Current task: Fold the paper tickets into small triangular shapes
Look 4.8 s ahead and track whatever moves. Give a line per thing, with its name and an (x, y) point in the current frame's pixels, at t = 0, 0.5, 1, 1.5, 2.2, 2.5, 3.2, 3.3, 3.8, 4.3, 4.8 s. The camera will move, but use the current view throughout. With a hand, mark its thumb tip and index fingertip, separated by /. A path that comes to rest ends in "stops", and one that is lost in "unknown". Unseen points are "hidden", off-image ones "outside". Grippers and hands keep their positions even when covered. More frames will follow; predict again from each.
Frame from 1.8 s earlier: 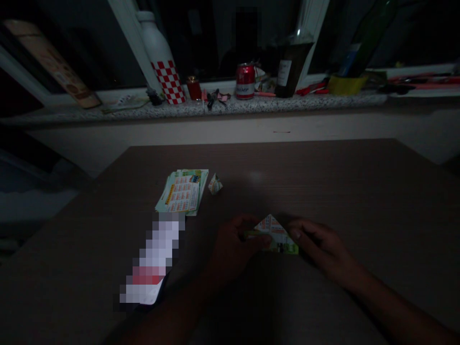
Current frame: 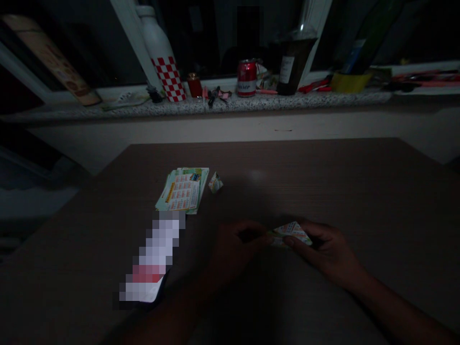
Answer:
folded printed paper ticket: (290, 235) (292, 235) (290, 235) (289, 236) (292, 233) (290, 233) (281, 228) (282, 229) (287, 247) (290, 261) (276, 249)
left hand: (271, 240)/(268, 236) (273, 242)/(270, 243) (270, 236)/(270, 238) (269, 236)/(272, 239) (271, 234)/(269, 239) (271, 232)/(269, 238) (263, 226)/(264, 232) (263, 226)/(263, 231) (264, 235)/(264, 242) (267, 239)/(271, 250) (271, 251)/(278, 246)
right hand: (286, 238)/(280, 237) (286, 237)/(282, 239) (286, 239)/(281, 238) (285, 240)/(280, 238) (287, 238)/(282, 236) (287, 238)/(282, 234) (295, 230)/(285, 219) (300, 226)/(287, 218) (296, 229)/(288, 219) (294, 240)/(288, 239) (292, 241)/(287, 239)

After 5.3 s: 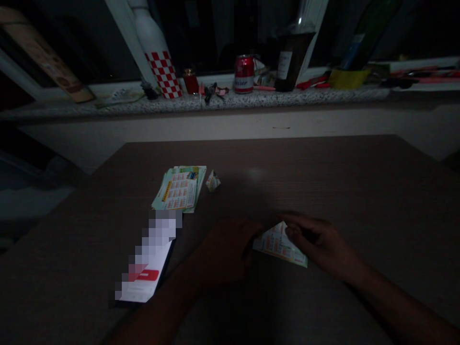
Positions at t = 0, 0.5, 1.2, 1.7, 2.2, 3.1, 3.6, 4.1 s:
folded printed paper ticket: (280, 245) (273, 243) (273, 242) (274, 240) (272, 237) stops
left hand: (249, 254)/(265, 234) (260, 263)/(262, 239) (259, 258)/(263, 246) (260, 256)/(265, 249) (261, 252)/(262, 249) (268, 248)/(268, 234) (264, 243)/(266, 232) (262, 240)/(262, 235)
right hand: (288, 230)/(275, 219) (295, 241)/(282, 227) (293, 255)/(279, 246) (295, 253)/(280, 250) (292, 248)/(279, 249) (285, 244)/(276, 244) (285, 241)/(280, 244) (284, 241)/(282, 245)

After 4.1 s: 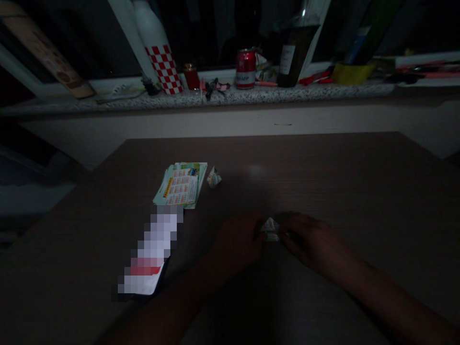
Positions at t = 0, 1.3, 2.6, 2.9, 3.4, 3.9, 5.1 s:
folded printed paper ticket: (271, 230) (269, 230) (274, 231) (273, 230) (274, 231) (274, 232) (280, 222)
left hand: (263, 235)/(263, 231) (264, 233)/(261, 225) (263, 234)/(261, 225) (265, 234)/(261, 225) (264, 235)/(261, 224) (263, 235)/(262, 226) (270, 235)/(261, 214)
right hand: (285, 236)/(282, 240) (279, 236)/(276, 236) (293, 238)/(288, 234) (292, 236)/(286, 237) (293, 235)/(292, 232) (296, 235)/(282, 220) (283, 228)/(285, 219)

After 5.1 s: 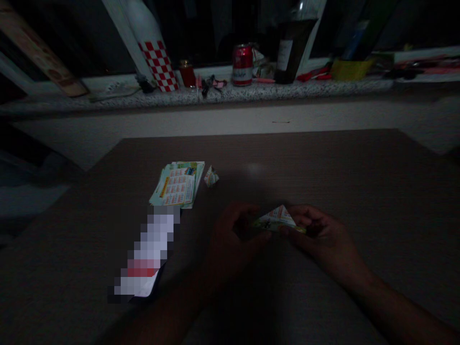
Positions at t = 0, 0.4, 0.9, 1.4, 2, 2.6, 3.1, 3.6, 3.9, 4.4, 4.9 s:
folded printed paper ticket: (277, 221) (275, 226) (279, 226) (283, 228) (287, 226) (286, 223) (289, 219) (288, 218) (287, 220) (288, 220) (284, 222)
left hand: (267, 235)/(258, 214) (278, 238)/(268, 216) (273, 236)/(260, 225) (264, 238)/(265, 229) (265, 233)/(265, 235) (270, 235)/(253, 226) (265, 228)/(256, 226) (267, 228)/(267, 224) (268, 228)/(267, 227) (271, 231)/(267, 232) (271, 238)/(271, 245)
right hand: (280, 228)/(282, 218) (277, 236)/(281, 225) (283, 233)/(288, 224) (290, 233)/(295, 219) (289, 234)/(295, 224) (288, 232)/(298, 220) (290, 227)/(307, 219) (291, 224)/(310, 224) (290, 226)/(308, 225) (289, 227)/(307, 223) (289, 227)/(307, 217)

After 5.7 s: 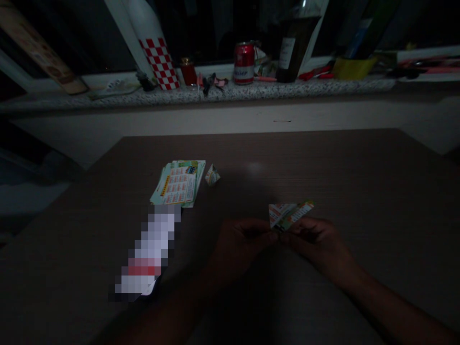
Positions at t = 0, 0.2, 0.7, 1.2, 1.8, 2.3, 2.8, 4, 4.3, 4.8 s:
folded printed paper ticket: (285, 216) (288, 214) (287, 212) (292, 218) (290, 223) (288, 225) (276, 238) (277, 225) (275, 217) (259, 225)
left hand: (280, 239)/(281, 234) (281, 239)/(279, 233) (280, 237)/(279, 238) (283, 242)/(282, 244) (282, 249)/(278, 253) (281, 252)/(280, 246) (279, 237)/(277, 232) (275, 239)/(282, 240) (272, 239)/(273, 234) (282, 238)/(279, 241)
right hand: (278, 242)/(282, 239) (283, 235)/(289, 239) (279, 239)/(285, 243) (283, 239)/(284, 240) (302, 220)/(307, 230) (306, 214)/(309, 224) (294, 229)/(295, 232) (290, 232)/(293, 231) (296, 227)/(299, 225) (285, 236)/(290, 232)

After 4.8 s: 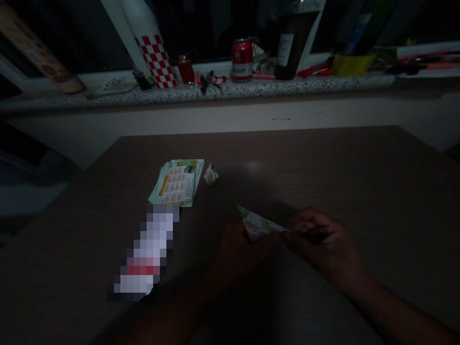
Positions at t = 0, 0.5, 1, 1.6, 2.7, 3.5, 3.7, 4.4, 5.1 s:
left hand: (280, 237)/(277, 240) (279, 235)/(273, 239) (282, 236)/(276, 240) (279, 235)/(277, 241) (272, 233)/(272, 214) (271, 242)/(274, 213) (271, 243)/(274, 212) (270, 237)/(273, 210) (268, 243)/(274, 212)
right hand: (284, 235)/(288, 230) (280, 235)/(284, 220) (285, 235)/(293, 232) (280, 237)/(289, 228) (278, 235)/(278, 228) (280, 237)/(279, 227) (281, 235)/(279, 228) (280, 237)/(275, 227) (282, 233)/(275, 223)

